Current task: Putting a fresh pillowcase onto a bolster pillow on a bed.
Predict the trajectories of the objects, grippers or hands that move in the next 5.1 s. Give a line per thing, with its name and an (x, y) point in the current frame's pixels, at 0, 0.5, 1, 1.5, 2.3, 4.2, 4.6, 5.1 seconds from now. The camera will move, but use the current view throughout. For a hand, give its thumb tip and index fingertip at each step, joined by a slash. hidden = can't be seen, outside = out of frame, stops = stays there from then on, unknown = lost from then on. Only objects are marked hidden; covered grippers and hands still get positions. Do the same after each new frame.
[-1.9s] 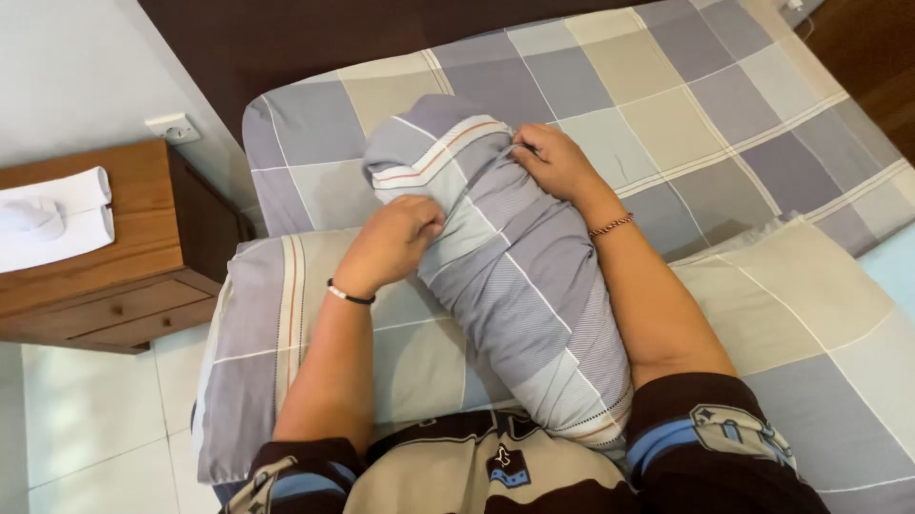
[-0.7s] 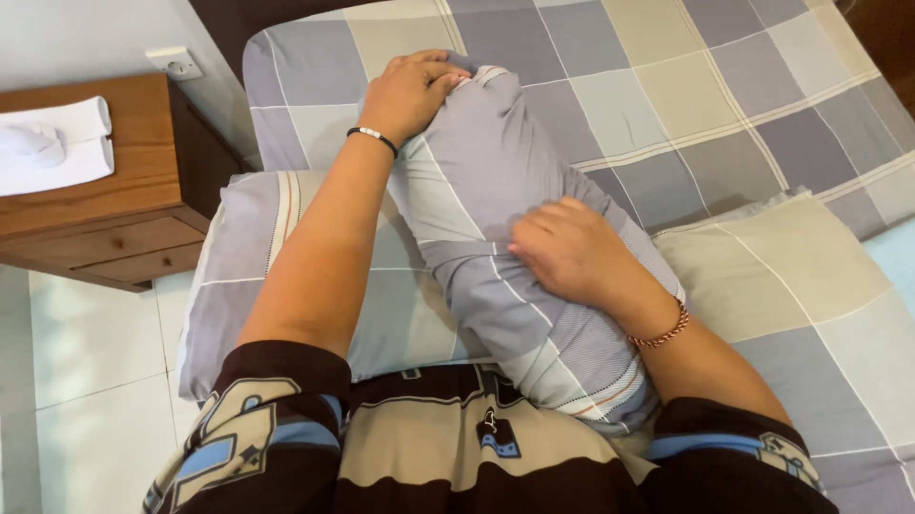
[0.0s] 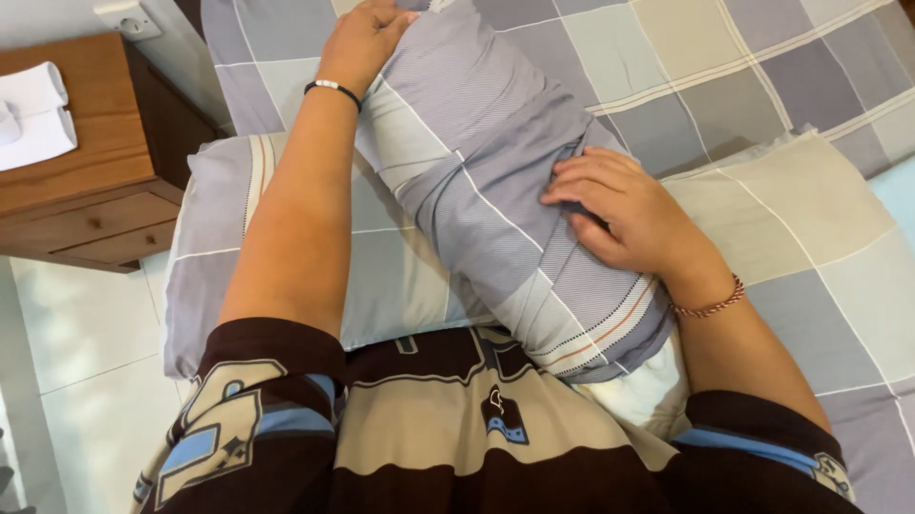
bolster pillow in checked pillowcase: (508, 207) (528, 219) (530, 216) (518, 221) (524, 201) (586, 242) (582, 213) (682, 246)
left hand: (412, 18)/(401, 26) (413, 30)/(408, 28) (417, 30)/(415, 31) (396, 33)/(399, 27) (462, 167)/(446, 143) unknown
right hand: (567, 211)/(559, 202) (593, 288)/(606, 293) (656, 263)/(649, 256) (553, 101)/(547, 97) (579, 101)/(576, 114) (724, 431)/(716, 407) (712, 200)/(689, 210) (832, 325)/(860, 288)

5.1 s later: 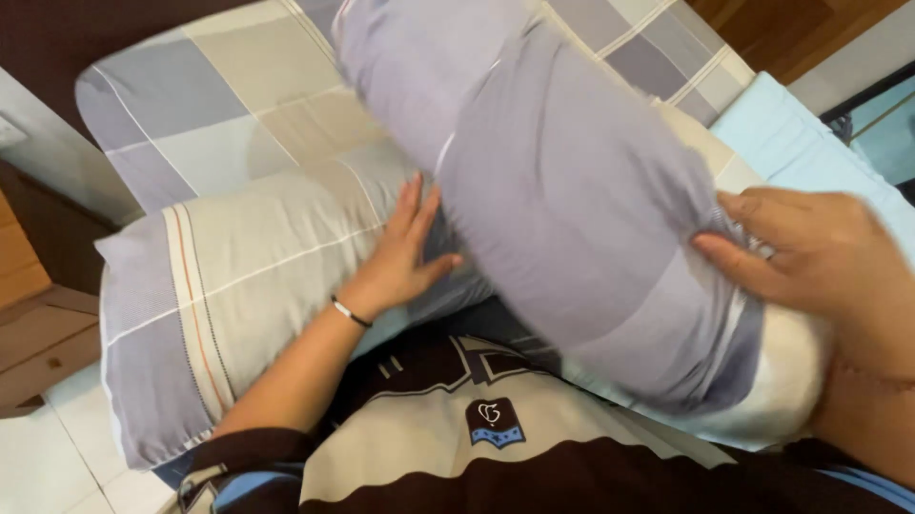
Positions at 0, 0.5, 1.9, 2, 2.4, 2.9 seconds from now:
bolster pillow in checked pillowcase: (572, 214) hidden (450, 181) (449, 186) (457, 185) (466, 189)
right hand: (696, 248)/(706, 213) (611, 251)/(605, 205) (447, 242)/(432, 169) (445, 243)/(430, 171) (439, 256)/(423, 184) (435, 258)/(422, 189)

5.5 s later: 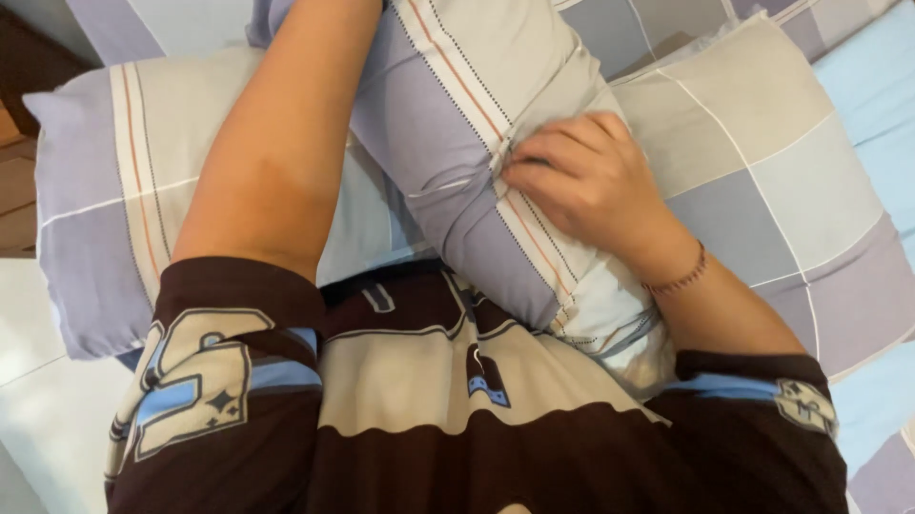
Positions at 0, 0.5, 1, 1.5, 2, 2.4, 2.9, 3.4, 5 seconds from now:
bolster pillow in checked pillowcase: (493, 157) (489, 154) (461, 130) (441, 100) (436, 96) (432, 101) (446, 108) (449, 117) (456, 106)
right hand: (519, 179)/(514, 169) (529, 200)/(545, 195) outside outside outside outside outside (411, 158)/(420, 23) (443, 101)/(435, 3)

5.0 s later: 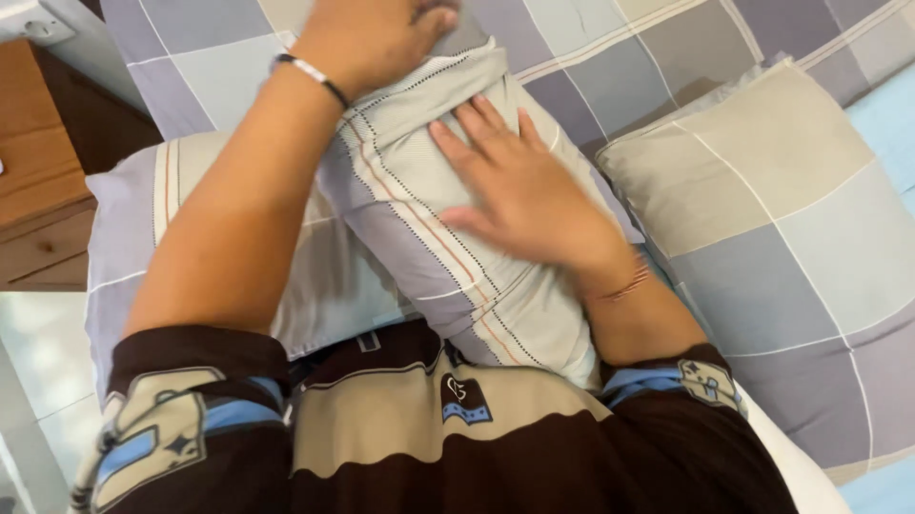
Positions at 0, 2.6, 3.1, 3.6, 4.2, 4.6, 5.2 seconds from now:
bolster pillow in checked pillowcase: (465, 221) (440, 257) (449, 234) (458, 212) (466, 227) (468, 172) (379, 176)
right hand: (452, 216)/(445, 130) (502, 356)/(511, 360) (567, 326)/(568, 323) (555, 237)/(561, 236) (568, 236)/(556, 182) (500, 254)/(481, 188) (305, 222)/(269, 128)

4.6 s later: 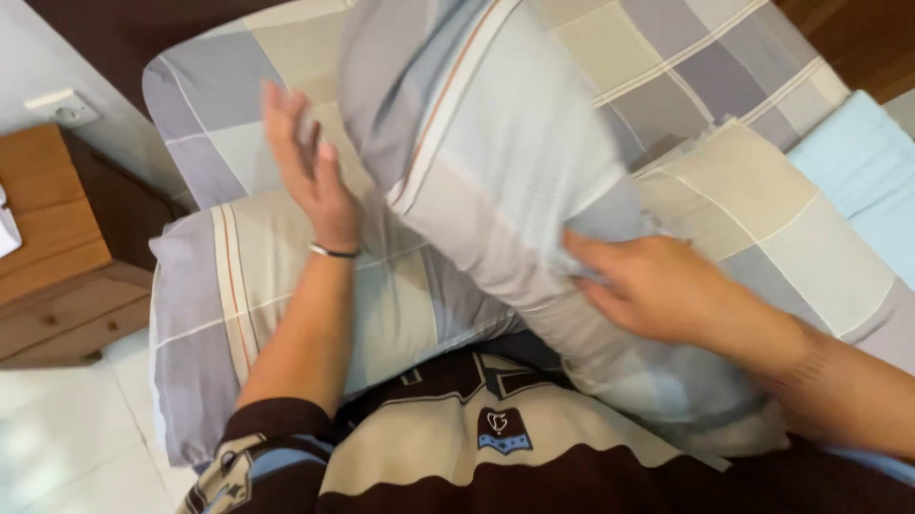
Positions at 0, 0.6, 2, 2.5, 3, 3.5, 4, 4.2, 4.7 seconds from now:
bolster pillow in checked pillowcase: (550, 221) (457, 230) (465, 235) (477, 241) (473, 236) (478, 223) (481, 229) (487, 232) (502, 244)
left hand: (328, 142)/(292, 96) (268, 113)/(269, 96) (414, 174)/(411, 168) (417, 165)/(414, 157) (429, 172)/(415, 130) (409, 40)/(394, 45) (442, 87)/(439, 86) (444, 81)/(441, 81) (441, 65)/(423, 68)
right hand: (585, 289)/(562, 234) (410, 271)/(383, 194) (417, 308)/(401, 235) (419, 106)/(411, 101) (460, 124)/(463, 128) (469, 157)/(462, 149) (519, 211)/(523, 199) (494, 226)/(486, 213) (622, 295)/(631, 287)

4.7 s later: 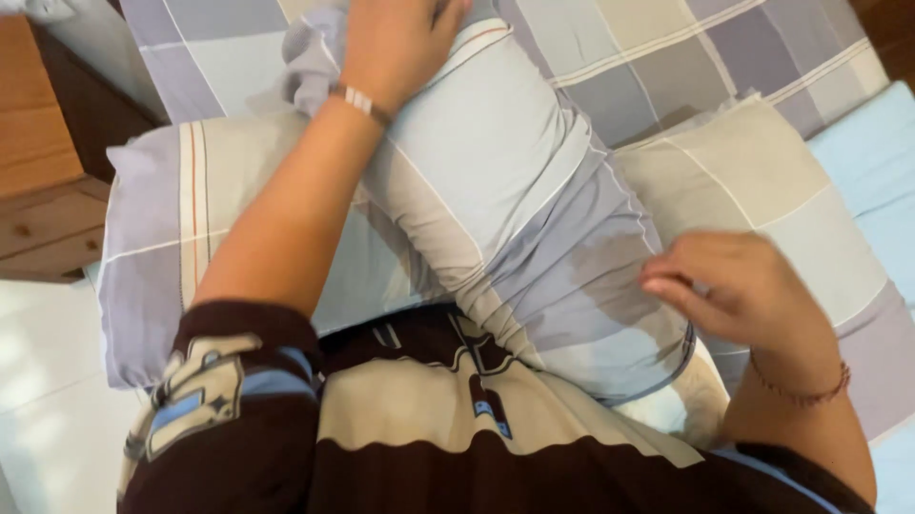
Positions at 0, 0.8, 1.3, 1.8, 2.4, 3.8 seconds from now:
bolster pillow in checked pillowcase: (515, 214) (463, 214) (454, 220) (450, 222) (478, 226) (459, 223)
left hand: (472, 2)/(448, 2) (375, 209)/(373, 205) (363, 218)/(358, 214) outside/(389, 2) (404, 35)/(406, 4) (421, 44)/(417, 40)
right hand: (643, 287)/(654, 279) (420, 118)/(419, 95) (421, 102)/(411, 91) (417, 97)/(425, 93) (467, 56)/(459, 45) (434, 142)/(439, 138)

